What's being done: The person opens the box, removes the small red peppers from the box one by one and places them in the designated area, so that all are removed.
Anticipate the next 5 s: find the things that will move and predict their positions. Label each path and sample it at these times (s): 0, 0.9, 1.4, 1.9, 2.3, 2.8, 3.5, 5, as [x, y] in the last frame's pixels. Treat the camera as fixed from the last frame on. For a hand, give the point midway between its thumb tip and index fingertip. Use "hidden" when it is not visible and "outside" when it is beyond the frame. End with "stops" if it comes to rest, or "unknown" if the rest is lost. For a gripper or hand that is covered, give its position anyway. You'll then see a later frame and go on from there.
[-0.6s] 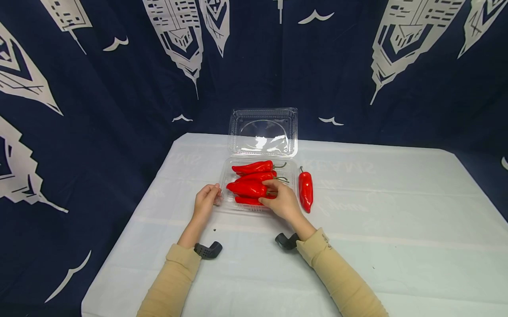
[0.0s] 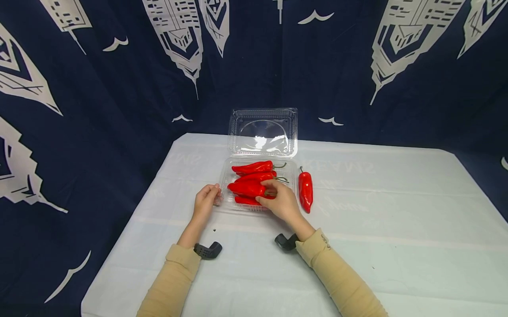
small red pepper: [248, 188] [259, 179] [275, 170] [287, 166] [297, 166] [309, 165] [323, 169] [321, 187]
right hand: [265, 191] [279, 177] [294, 167] [306, 161] [315, 157] [326, 153] [340, 154] [334, 169]

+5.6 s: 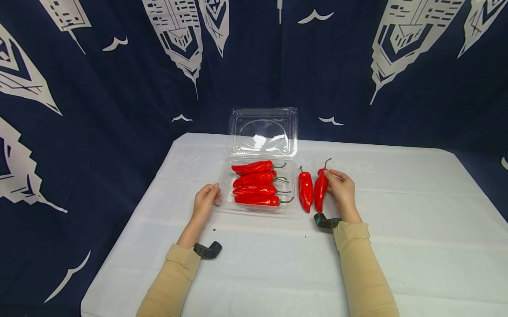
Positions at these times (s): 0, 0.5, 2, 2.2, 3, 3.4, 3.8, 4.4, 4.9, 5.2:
right hand: [334, 171] [332, 171] [330, 176] [330, 176] [334, 164] [323, 161] [309, 163] [292, 171] [284, 175] [281, 176]

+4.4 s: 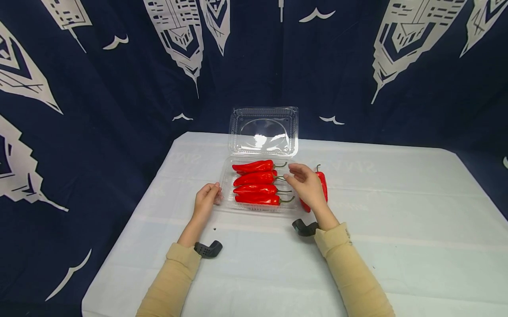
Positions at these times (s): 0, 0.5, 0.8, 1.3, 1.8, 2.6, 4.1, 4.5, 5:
small red pepper: [256, 179] [256, 179] [256, 179] [252, 178] [252, 178] [251, 179] [266, 178] [273, 176] [287, 175]
right hand: [293, 171] [284, 174] [282, 175] [278, 177] [275, 181] [275, 184] [294, 174] [302, 168] [313, 163]

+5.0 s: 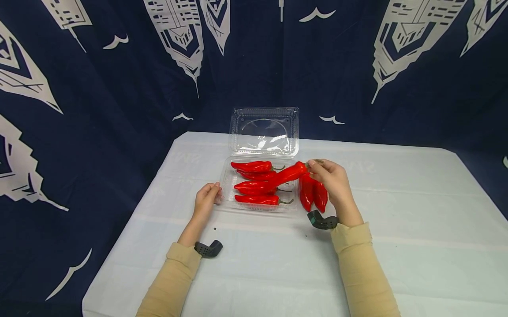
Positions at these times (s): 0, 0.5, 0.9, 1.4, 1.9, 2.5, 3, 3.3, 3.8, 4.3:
small red pepper: [287, 174] [303, 178] [313, 176] [325, 177] [336, 180] [344, 186] [345, 190] [350, 195] stops
right hand: [314, 162] [327, 158] [338, 156] [351, 155] [361, 159] [366, 165] [367, 168] [366, 167] [361, 169] [360, 173]

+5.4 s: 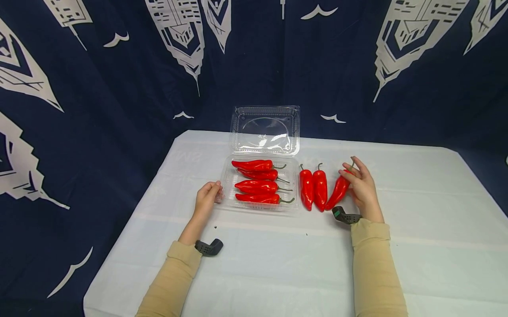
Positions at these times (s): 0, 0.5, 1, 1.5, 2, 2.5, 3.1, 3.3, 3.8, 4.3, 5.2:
right hand: [353, 163] [351, 168] [347, 168] [346, 169] [346, 169] [345, 169] [350, 163] [351, 159] [341, 156] [316, 158] [286, 165]

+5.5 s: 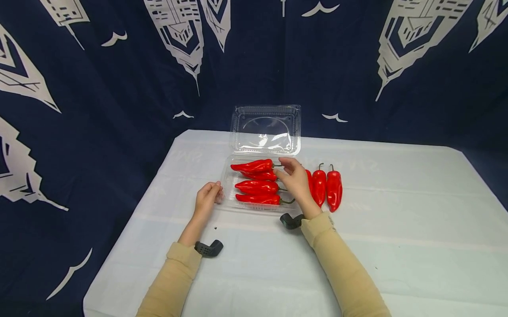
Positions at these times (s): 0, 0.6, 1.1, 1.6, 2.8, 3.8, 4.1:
small red pepper: [253, 166] [253, 167] [251, 165] [251, 173] [249, 174] [281, 157] [294, 154]
right hand: [283, 164] [275, 165] [274, 168] [272, 169] [269, 173] [307, 159] [322, 155]

